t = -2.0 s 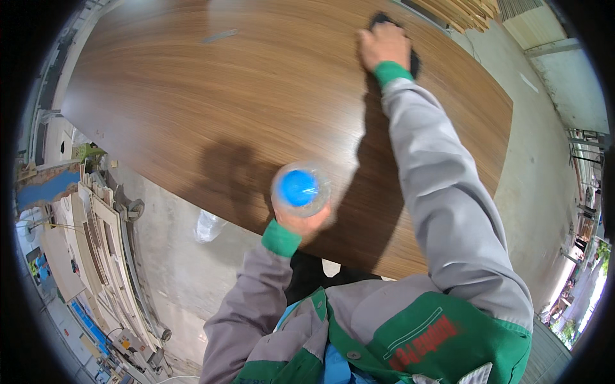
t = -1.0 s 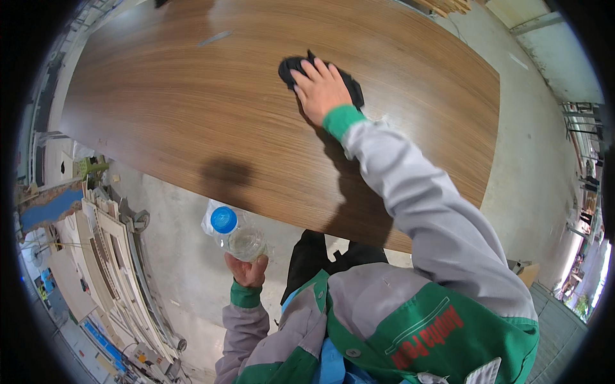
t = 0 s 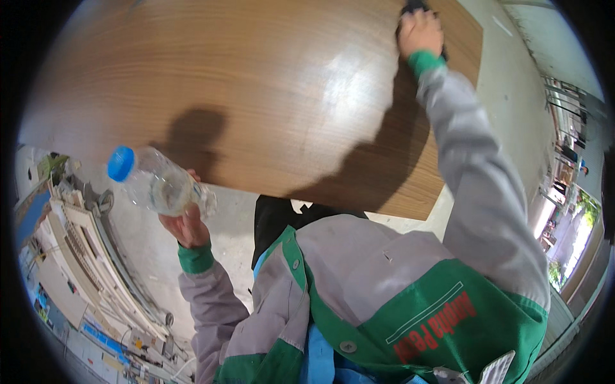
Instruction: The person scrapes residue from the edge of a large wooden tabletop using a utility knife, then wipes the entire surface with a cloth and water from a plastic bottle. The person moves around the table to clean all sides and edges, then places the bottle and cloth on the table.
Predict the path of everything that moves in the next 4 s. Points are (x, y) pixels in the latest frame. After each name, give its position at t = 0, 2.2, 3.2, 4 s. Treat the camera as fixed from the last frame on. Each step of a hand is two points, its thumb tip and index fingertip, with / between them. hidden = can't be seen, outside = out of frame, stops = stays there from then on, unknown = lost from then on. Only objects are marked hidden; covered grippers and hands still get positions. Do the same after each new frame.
clear plastic bottle with blue cap: (159, 184) (245, 283) (196, 272) (199, 274)
black cloth: (420, 24) (149, 136) (76, 132) hidden
left hand: (190, 203)/(172, 172) (253, 277)/(242, 275) (199, 269)/(195, 265) (200, 268)/(196, 264)
right hand: (405, 21)/(409, 16) (152, 163)/(154, 146) (86, 137)/(67, 134) (59, 123)/(60, 112)

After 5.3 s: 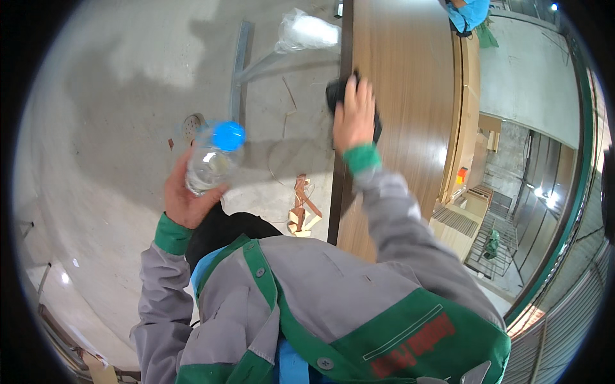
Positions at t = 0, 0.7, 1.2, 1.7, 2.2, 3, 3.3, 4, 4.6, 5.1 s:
clear plastic bottle with blue cap: (213, 160) (297, 248) (287, 193) (171, 62) (156, 46) outside outside outside outside hidden
black cloth: (352, 108) (327, 212) (386, 163) outside outside outside outside outside outside outside
left hand: (221, 189)/(206, 155) (293, 272)/(271, 255) (281, 225)/(273, 182) (175, 79)/(171, 64) (162, 55)/(163, 46) (178, 1)/(174, 4) outside outside outside outside
right hand: (340, 102)/(353, 79) (349, 206)/(334, 194) (372, 164)/(380, 150) outside outside outside outside outside outside outside

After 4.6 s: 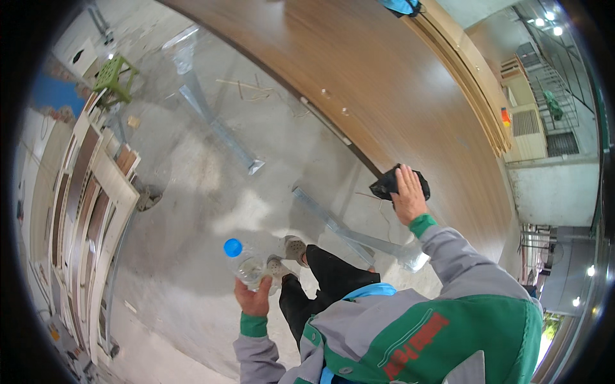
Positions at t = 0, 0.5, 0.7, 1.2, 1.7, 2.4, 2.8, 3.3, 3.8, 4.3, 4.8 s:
clear plastic bottle with blue cap: (249, 266) (277, 125) (327, 73) (349, 56) (370, 55) (454, 151) (453, 154) (457, 180) (480, 215) (488, 247) (488, 253)
black cloth: (398, 184) (345, 120) (442, 187) (415, 165) (461, 194) (486, 292) (481, 282) (493, 244) (502, 240) (506, 201) (499, 177)
left hand: (268, 278)/(252, 262) (304, 142)/(289, 118) (345, 90)/(332, 72) (364, 86)/(349, 76) (383, 92)/(360, 78) (455, 178)/(437, 154) (456, 183)/(432, 160) (448, 188)/(444, 166) (476, 222)/(466, 212) (486, 243)/(483, 233) (490, 240)/(484, 238)
right hand: (389, 191)/(395, 165) (327, 127)/(336, 104) (436, 193)/(442, 186) (411, 161)/(418, 150) (457, 188)/(459, 190) (485, 287)/(488, 290) (489, 278)/(479, 282) (500, 242)/(491, 247) (500, 242)/(506, 235) (509, 201)/(508, 196) (501, 174)/(498, 168)

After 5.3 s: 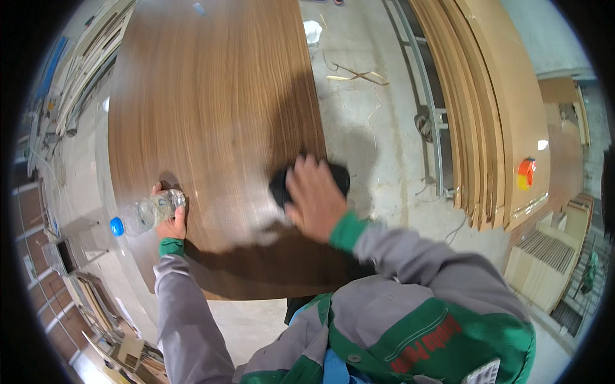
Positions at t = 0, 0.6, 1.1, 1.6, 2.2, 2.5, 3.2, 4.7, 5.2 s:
clear plastic bottle with blue cap: (149, 213) (144, 209) (140, 226) (137, 223) (133, 225) (129, 221) (146, 241) (144, 232) (144, 232)
black cloth: (307, 184) (265, 219) (267, 177) (223, 85) (219, 104) (205, 41) (244, 7) (264, 6) (146, 13)
thin metal utility knife blade: (199, 9) (199, 9) (199, 9) (199, 9) (199, 9) (199, 9) (199, 9) (163, 98) (182, 124)
left hand: (181, 206)/(158, 187) (175, 192)/(163, 194) (169, 204)/(161, 212) (167, 202)/(159, 212) (166, 204)/(157, 214) (162, 202)/(152, 212) (173, 229)/(159, 238) (175, 119)/(181, 123) (194, 143)/(210, 145)
right hand: (288, 205)/(291, 172) (253, 235)/(237, 220) (259, 197)/(247, 194) (212, 115)/(216, 107) (209, 126)/(213, 114) (187, 73)/(196, 63) (234, 25)/(235, 21) (279, 7)/(260, 10) (145, 20)/(145, 17)

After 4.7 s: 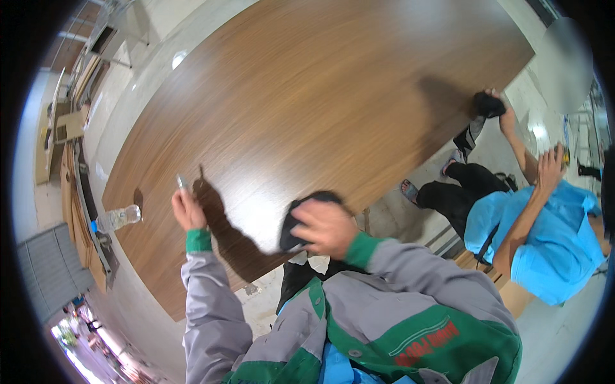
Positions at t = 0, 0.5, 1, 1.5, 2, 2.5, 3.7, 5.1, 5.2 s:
black cloth: (310, 219) (297, 14) (345, 177) (240, 265) (218, 291) (237, 277) (301, 223) (425, 125) (486, 94)
thin metal utility knife blade: (182, 184) (175, 222) (172, 229) (160, 250) (224, 353) (255, 355) (240, 206) (259, 194) (264, 183)
left hand: (184, 190)/(188, 192) (178, 228)/(187, 231) (180, 235)/(189, 236) (165, 244)/(175, 242) (228, 353)/(233, 349) (259, 354)/(264, 351) (246, 198)/(247, 195) (253, 202)/(252, 200) (255, 203)/(254, 202)
right hand: (308, 241)/(303, 218) (282, 25)/(294, 14) (348, 203)/(335, 184) (254, 278)/(231, 267) (231, 293)/(216, 297) (255, 278)/(230, 284) (306, 234)/(315, 214) (418, 142)/(423, 126) (454, 84)/(465, 82)

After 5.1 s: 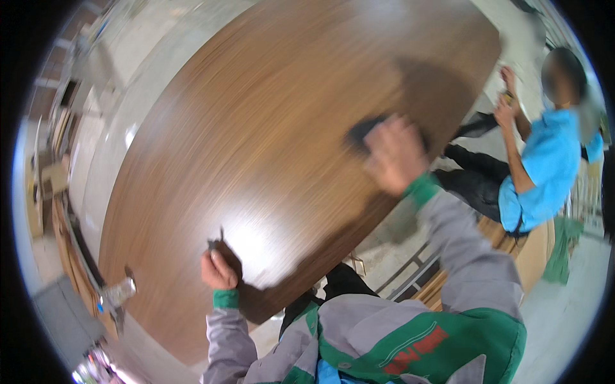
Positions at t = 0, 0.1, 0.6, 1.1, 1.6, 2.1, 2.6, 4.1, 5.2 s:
black cloth: (384, 137) (457, 83) (197, 218) (239, 240) (191, 331) (163, 291) (174, 327) (112, 254) (176, 326)
thin metal utility knife blade: (212, 246) (218, 233) (195, 254) (240, 362) (258, 380) (252, 370) (212, 364) (133, 309) (93, 234)
left hand: (214, 249)/(215, 246) (216, 250)/(217, 248) (200, 264)/(205, 258) (245, 364)/(243, 361) (257, 379)/(258, 377) (252, 369)/(254, 370) (212, 363)/(213, 365) (135, 311)/(136, 314) (94, 240)/(97, 237)
right hand: (379, 159)/(382, 139) (417, 79)/(431, 74) (203, 237)/(190, 222) (227, 248)/(229, 236) (201, 332)/(187, 332) (163, 293)/(157, 285) (182, 330)/(166, 323) (119, 260)/(108, 251) (172, 318)/(177, 321)

